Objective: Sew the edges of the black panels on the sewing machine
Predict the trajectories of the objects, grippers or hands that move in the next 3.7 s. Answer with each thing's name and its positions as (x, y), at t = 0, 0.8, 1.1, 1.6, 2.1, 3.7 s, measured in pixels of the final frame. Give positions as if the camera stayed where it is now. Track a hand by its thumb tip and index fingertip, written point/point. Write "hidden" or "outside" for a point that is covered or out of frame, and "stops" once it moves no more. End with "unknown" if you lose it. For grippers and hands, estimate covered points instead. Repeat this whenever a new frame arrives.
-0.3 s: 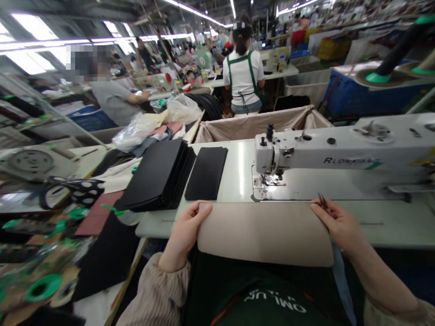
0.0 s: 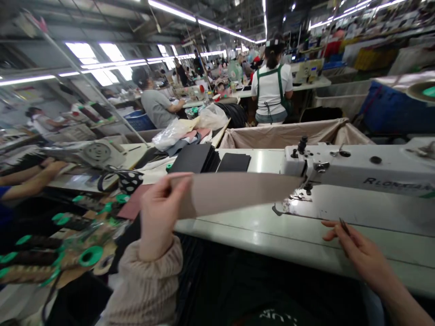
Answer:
black panel with beige backing: (234, 163) (230, 173) (231, 175) (272, 258) (316, 276) (303, 266)
black panel with beige backing: hidden hidden hidden (235, 175) (235, 175) (228, 170)
pink thread snips: (347, 231) (333, 243) (336, 247) (321, 257) (367, 298) (351, 280)
left hand: (189, 182)/(187, 176) (232, 189)/(230, 180) (234, 192)/(235, 188) (262, 254)/(277, 259) (241, 192)/(233, 184) (219, 176)/(221, 172)
right hand: (332, 229)/(327, 236) (322, 238)/(317, 236) (326, 242)/(319, 240) (312, 259)/(301, 241) (368, 296)/(342, 280) (346, 275)/(330, 265)

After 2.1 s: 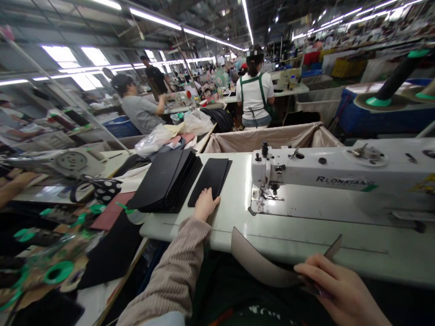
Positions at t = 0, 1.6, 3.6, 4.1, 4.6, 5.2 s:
black panel with beige backing: (279, 272) (267, 260) hidden hidden (259, 272) (288, 248)
pink thread snips: (314, 286) (302, 272) hidden hidden hidden (321, 251)
left hand: (219, 196)/(212, 189) (195, 182)/(199, 178) unknown
right hand: (316, 285)/(295, 272) (299, 268)/(286, 259) unknown

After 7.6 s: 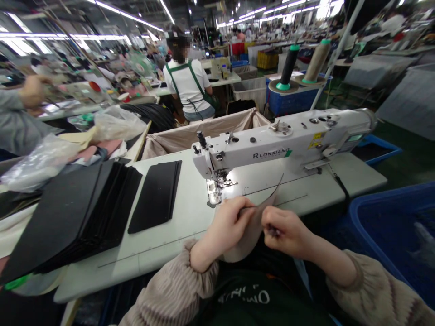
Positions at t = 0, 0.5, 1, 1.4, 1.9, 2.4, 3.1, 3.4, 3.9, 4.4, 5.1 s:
black panel with beige backing: (249, 232) (249, 232) (257, 220) (259, 211) (260, 223) (257, 227) (254, 237) (251, 227) (245, 242) (244, 247) (245, 247)
pink thread snips: (274, 231) (278, 207) (279, 205) (283, 202) (283, 204) (249, 215) (239, 218) (251, 207) (260, 213) (258, 218) (272, 212)
left hand: (253, 210)/(254, 214) (249, 206)/(253, 203) (253, 206)/(257, 204) (261, 212)/(267, 208) (263, 212)/(267, 215) (246, 219)/(248, 225) (237, 220)/(237, 227) (241, 215)/(242, 217) (242, 216)/(245, 209) (242, 221)/(245, 213) (237, 224)/(240, 216)
right hand: (266, 236)/(267, 237) (263, 212)/(266, 212) (265, 209)/(262, 210) (268, 208)/(270, 213) (271, 215)/(275, 215) (251, 222)/(253, 222) (240, 223)/(243, 222) (244, 211)/(246, 212) (254, 216)/(256, 214) (251, 219)/(256, 223) (263, 204)/(264, 211)

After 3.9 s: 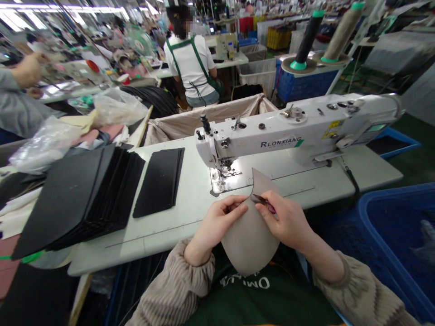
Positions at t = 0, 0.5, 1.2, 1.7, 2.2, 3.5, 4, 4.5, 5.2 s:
black panel with beige backing: (249, 233) (248, 238) (249, 237) (212, 249) outside outside outside outside outside
pink thread snips: (266, 205) (265, 209) (281, 203) (280, 190) (279, 182) stops
red lighter: hidden hidden hidden hidden hidden hidden (118, 281) (134, 324) (209, 296)
left hand: (247, 207)/(250, 200) (247, 212)/(250, 204) (242, 215)/(245, 207) (197, 242)/(204, 238) outside outside outside outside (182, 303)/(191, 287)
right hand: (259, 207)/(262, 206) (257, 211)/(261, 215) (270, 196)/(271, 203) (276, 180)/(273, 173) (150, 280)/(151, 271) unknown

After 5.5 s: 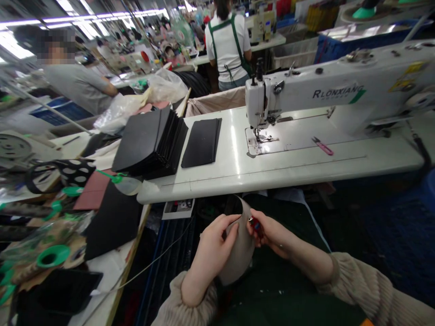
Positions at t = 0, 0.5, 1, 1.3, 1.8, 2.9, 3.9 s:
black panel with beige backing: (238, 248) (246, 253) (246, 255) (245, 255) (241, 264) (242, 264) (215, 210)
red lighter: (257, 226) (261, 227) (260, 228) (262, 221) (259, 216) (262, 212) (281, 188)
left hand: (237, 224)/(242, 217) (247, 228)/(252, 221) (247, 228)/(252, 222) (242, 228)/(247, 219) (240, 228)/(243, 220) (238, 231)/(241, 223) (183, 188)/(189, 178)
right hand: (252, 208)/(251, 232) (256, 213)/(259, 234) (255, 213)/(257, 235) (258, 209)/(255, 223) (247, 219)/(254, 222) (250, 221)/(251, 215) (268, 198)/(271, 200)

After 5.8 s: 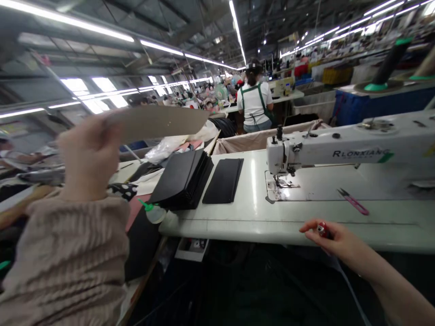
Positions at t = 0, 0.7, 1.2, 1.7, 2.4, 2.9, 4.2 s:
black panel with beige backing: (224, 180) (224, 180) (224, 180) (224, 180) (224, 180) (238, 187) (290, 285)
red lighter: (324, 231) (250, 243) (189, 250) hidden hidden hidden hidden
small gray drawer: (192, 248) (192, 248) (190, 260) hidden hidden hidden hidden
left hand: (121, 134)/(118, 118) (188, 257)/(192, 249) (189, 270)/(188, 263) unknown
right hand: (306, 232)/(302, 233) (247, 250)/(242, 248) (190, 256)/(193, 253) (305, 208)/(301, 202) (350, 196)/(350, 188) (305, 213)/(295, 211) (366, 280)/(351, 269)

